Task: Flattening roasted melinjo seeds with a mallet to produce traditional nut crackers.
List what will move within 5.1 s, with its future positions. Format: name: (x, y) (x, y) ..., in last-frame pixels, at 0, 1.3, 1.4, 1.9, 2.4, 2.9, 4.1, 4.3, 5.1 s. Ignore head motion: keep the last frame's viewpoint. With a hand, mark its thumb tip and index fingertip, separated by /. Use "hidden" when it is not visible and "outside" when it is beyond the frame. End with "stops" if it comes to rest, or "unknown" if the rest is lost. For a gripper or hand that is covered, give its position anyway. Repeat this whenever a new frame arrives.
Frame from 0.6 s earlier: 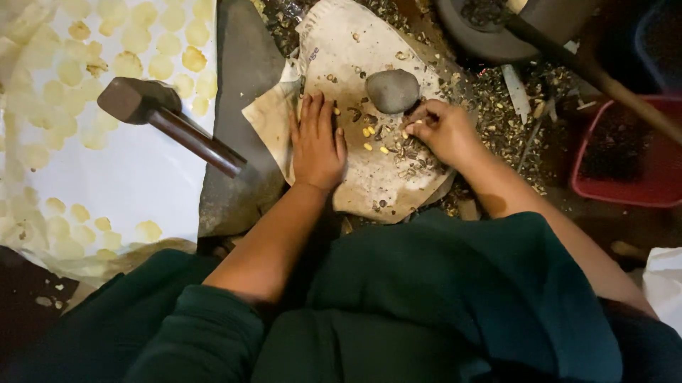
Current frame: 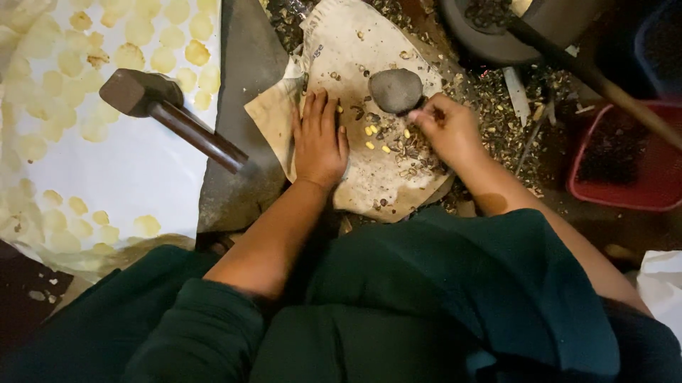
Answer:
dark square-headed mallet: (164, 111) (164, 111) (164, 111) (164, 111) (164, 111) (164, 111) (55, 38) (126, 120) (129, 118)
handful of yellow melinjo seeds: (374, 136) (325, 126) (332, 128) (346, 133) hidden hidden outside stops
left hand: (342, 129)/(332, 98) (323, 108)/(333, 118) (323, 106)/(337, 111) (337, 113)/(355, 111) (221, 5)/(250, 40) (46, 140)/(36, 127) (80, 144)/(52, 118) (41, 162)/(12, 149) (23, 174)/(15, 172)
right hand: (413, 119)/(419, 120) (365, 139)/(355, 118) (373, 137)/(370, 121) (374, 150)/(373, 136) (428, 53)/(429, 37) (181, 133)/(196, 87) (81, 111)/(97, 104) (130, 140)/(142, 116) (134, 141)/(144, 118)

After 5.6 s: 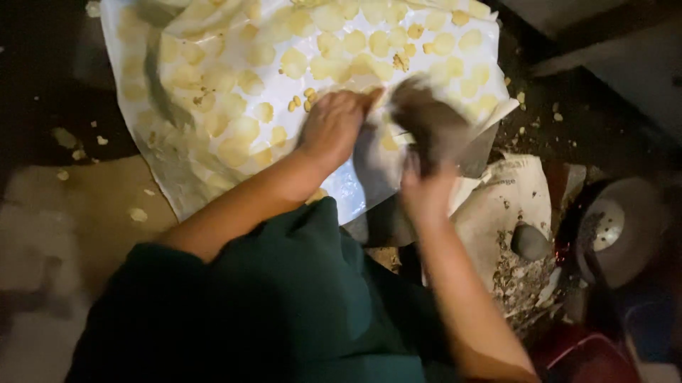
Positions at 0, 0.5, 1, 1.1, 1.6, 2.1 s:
dark square-headed mallet: (429, 128) (446, 108) (406, 133) (402, 123) (385, 125) (378, 112)
left hand: (356, 117)/(371, 85) (327, 104)/(329, 91) (328, 112)/(326, 104) (345, 124)/(343, 116) (326, 112)/(324, 94) (307, 110)/(316, 94)
right hand: (412, 152)/(428, 141) (416, 133)/(433, 126) (399, 143)/(423, 127) (398, 138)/(420, 128) (381, 143)/(407, 124) (375, 133)/(396, 111)

